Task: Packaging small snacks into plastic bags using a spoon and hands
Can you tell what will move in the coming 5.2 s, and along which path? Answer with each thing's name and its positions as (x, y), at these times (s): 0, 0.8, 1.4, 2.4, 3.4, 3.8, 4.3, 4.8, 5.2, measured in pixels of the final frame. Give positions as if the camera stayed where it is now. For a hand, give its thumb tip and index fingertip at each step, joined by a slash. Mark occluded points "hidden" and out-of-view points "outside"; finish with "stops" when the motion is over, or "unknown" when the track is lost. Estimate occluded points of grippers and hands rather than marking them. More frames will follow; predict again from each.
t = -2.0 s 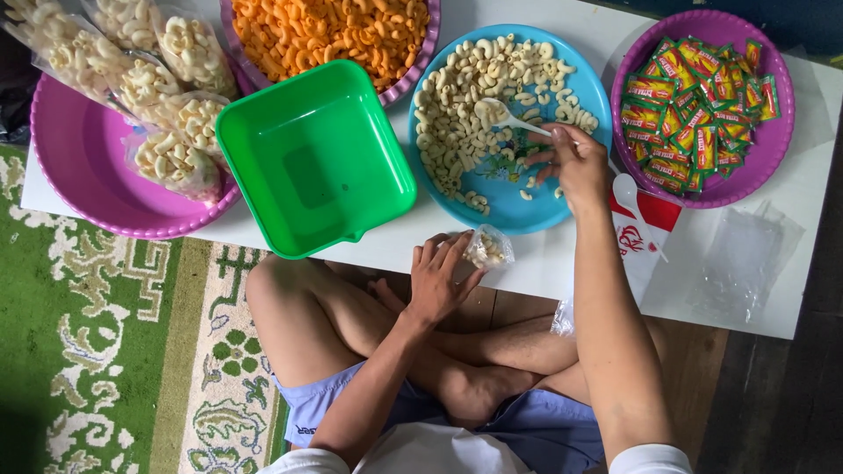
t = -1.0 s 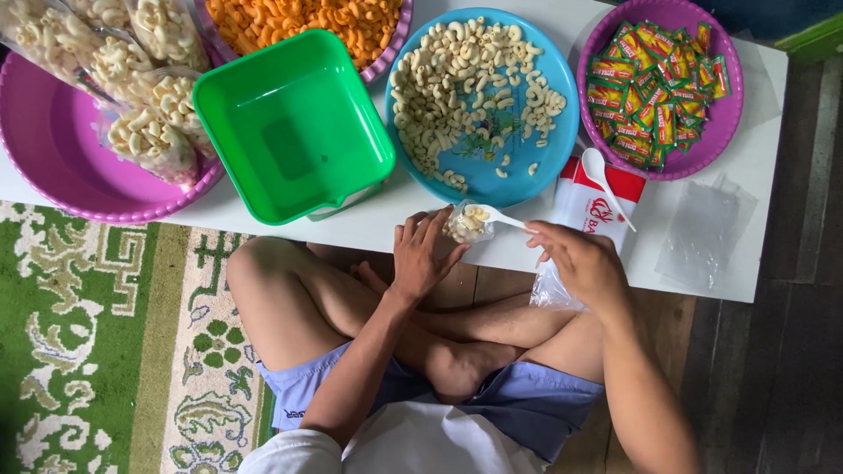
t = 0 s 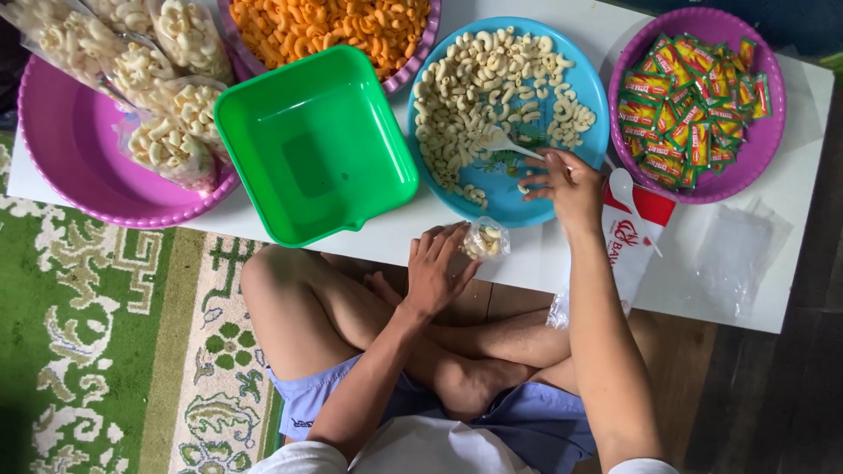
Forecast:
white plastic spoon: (511, 146) (537, 243) (526, 259) (500, 150) (522, 251) (582, 182) (502, 142) (508, 144) (541, 216)
right hand: (553, 158)/(540, 151) (594, 249)/(573, 243) (572, 272)/(553, 262) (552, 161)/(537, 155) (567, 279)/(543, 260) (618, 206)/(603, 193) (540, 155)/(530, 146) (558, 160)/(544, 151) (602, 227)/(583, 219)

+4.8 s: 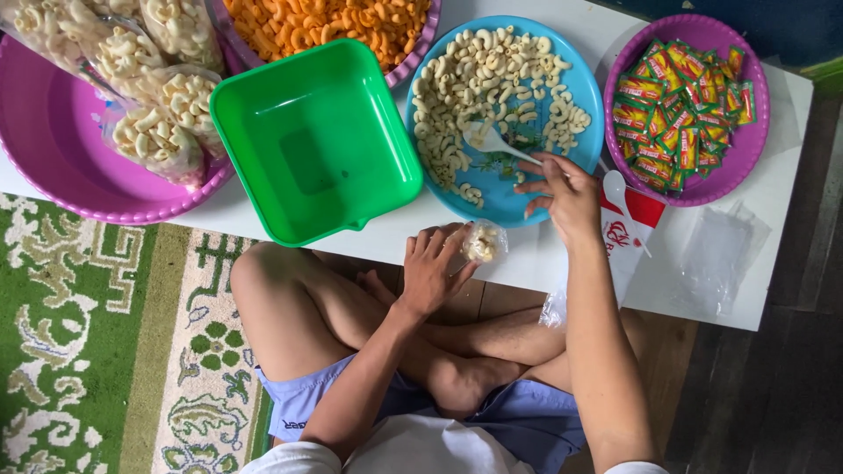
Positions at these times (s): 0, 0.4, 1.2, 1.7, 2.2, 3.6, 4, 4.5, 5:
white plastic spoon: (502, 146) (534, 218) (520, 256) (603, 248) (614, 247) stops
small clear plastic snack bag: (483, 244) (479, 241) (477, 243) (472, 244) (476, 247) (486, 255) (494, 257) (483, 253) (504, 259)
left hand: (480, 259)/(472, 226) (479, 258)/(470, 226) (485, 266)/(469, 224) (478, 262)/(462, 227) (481, 266)/(468, 228) (465, 274)/(474, 241) (500, 264)/(488, 248) (492, 256)/(479, 230) (506, 249)/(508, 251)
right hand: (551, 164)/(537, 154) (594, 230)/(575, 222) (557, 304)/(547, 282) (638, 280)/(641, 269) (508, 255)/(503, 251) (479, 274)/(506, 229) (458, 270)/(502, 229) (467, 265)/(500, 226) (628, 207)/(644, 198)

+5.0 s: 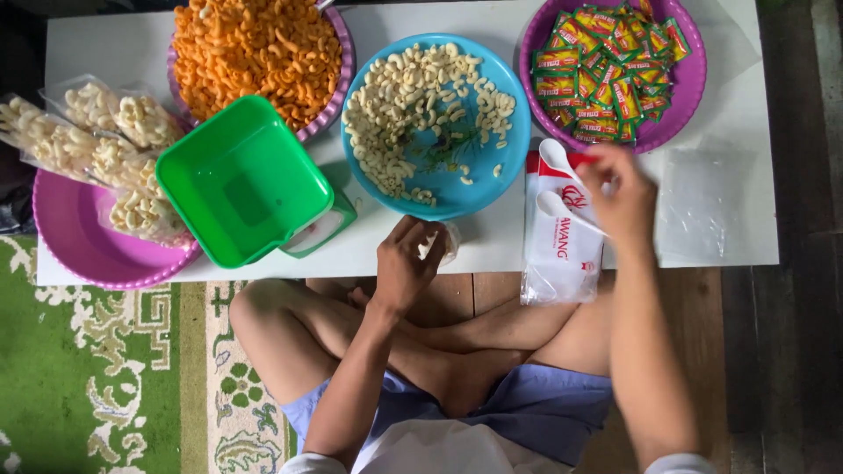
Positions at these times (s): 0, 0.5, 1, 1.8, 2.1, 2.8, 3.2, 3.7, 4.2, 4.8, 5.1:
small clear plastic snack bag: (441, 242) (447, 226) (433, 229) (437, 240) (438, 240) (435, 247) (441, 245) (445, 245) (455, 243) stops
green and yellow sachet: hidden hidden (531, 172) (454, 223) (451, 227) (444, 234) (446, 234) (454, 233) (462, 233) (455, 218) (459, 222)
left hand: (441, 233)/(442, 234) (439, 220)/(436, 209) (434, 219)/(434, 215) (438, 239)/(442, 235) (440, 237)/(443, 236) (434, 266)/(420, 215) (432, 259)/(433, 221) (438, 261)/(438, 220) (447, 263)/(441, 219) (439, 254)/(436, 224) (446, 260)/(438, 222)
right hand: (575, 169)/(588, 156) (565, 100)/(568, 82) (542, 180)/(545, 171) (452, 228)/(446, 231) (451, 236)/(447, 237) (448, 232)/(443, 233) (457, 233)/(442, 224) (454, 233)/(445, 224) (457, 256)/(470, 220) stops

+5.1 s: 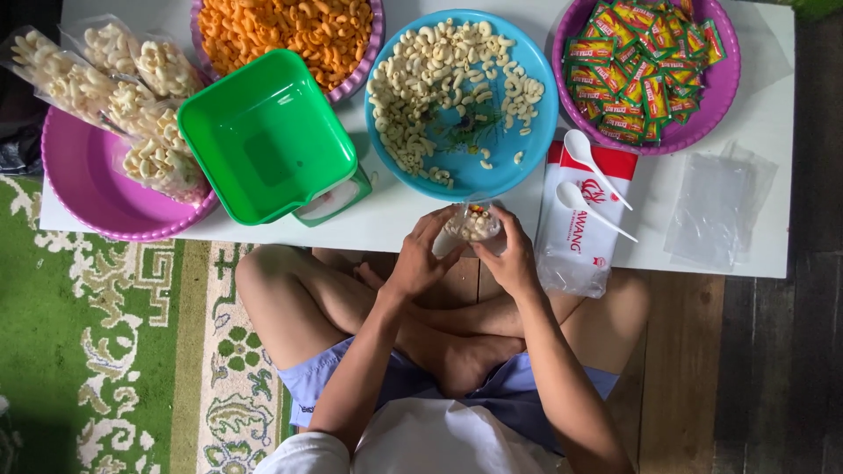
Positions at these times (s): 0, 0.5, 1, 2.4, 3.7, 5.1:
white plastic spoon: (590, 209) (590, 209) (590, 209) (590, 214) (445, 69) (375, 88)
small clear plastic snack bag: (473, 225) (463, 225) (470, 220) (468, 229) (424, 201) (423, 205)
left hand: (461, 248)/(457, 209) (462, 244)/(455, 206) (457, 238)/(455, 213) (443, 225)/(448, 221) (404, 216)/(414, 192) (408, 224)/(417, 203)
right hand: (471, 245)/(490, 206) (492, 231)/(481, 213) (509, 215)/(502, 211) (624, 231)/(636, 231) (469, 97)/(460, 84) (417, 114)/(400, 102)

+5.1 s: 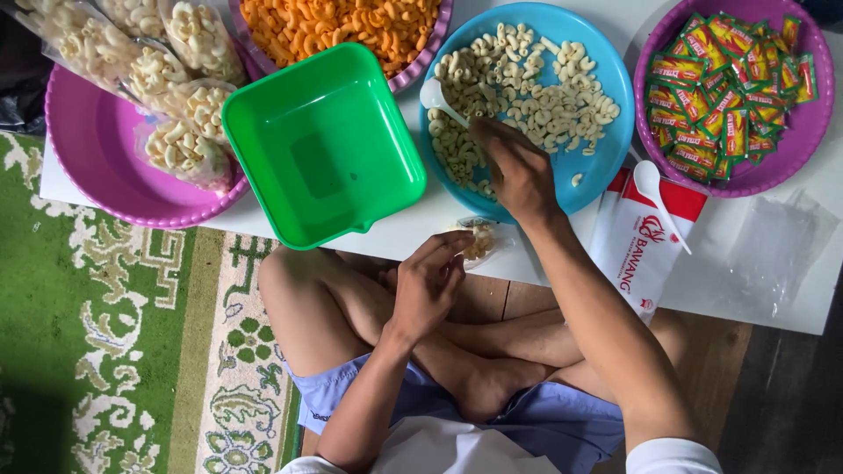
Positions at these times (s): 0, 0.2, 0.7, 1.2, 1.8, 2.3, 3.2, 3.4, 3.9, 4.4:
white plastic spoon: (447, 107) (474, 113) (508, 98) (531, 120) (608, 110) (636, 83) (569, 143) (572, 169) (525, 235) (569, 224)
left hand: (458, 260)/(472, 240) (458, 259)/(472, 239) (463, 259)/(477, 238) (462, 258)/(479, 237) (462, 262)/(482, 234) (460, 262)/(476, 228) (458, 256)/(472, 223) (457, 262)/(470, 222) (459, 273)/(471, 227) (452, 269)/(466, 228)
right hand: (484, 138)/(470, 125) (512, 140)/(498, 132) (542, 128)/(530, 116) (562, 155)/(554, 147) (624, 114)/(628, 108) (655, 78)/(650, 71) (611, 138)/(599, 137) (618, 166)/(604, 166) (542, 228)/(533, 226) (606, 236)/(593, 227)

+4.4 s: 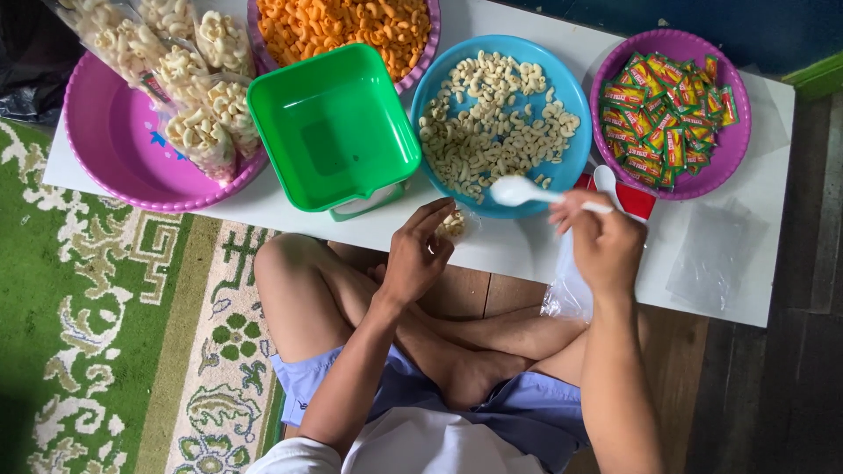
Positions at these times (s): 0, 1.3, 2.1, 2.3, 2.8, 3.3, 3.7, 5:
white plastic spoon: (543, 196) (533, 190) (574, 151) (571, 139) (518, 159) (540, 170) (523, 191) (518, 194)
small clear plastic snack bag: (453, 225) (455, 214) (462, 215) (464, 214) (466, 214) (465, 212) (463, 211) (464, 220)
left hand: (440, 243)/(454, 205) (447, 239)/(428, 185) (450, 241)/(448, 200) (451, 240)/(449, 202) (456, 239)/(453, 202) (455, 237)/(446, 195) (456, 236)/(444, 193) (459, 240)/(455, 203)
right hand: (574, 205)/(562, 198) (578, 193)/(566, 191) (600, 167)/(591, 153) (601, 148)/(588, 140) (549, 156)/(534, 155) (583, 173)/(567, 169) (569, 181)/(550, 183) (549, 192)/(535, 190)

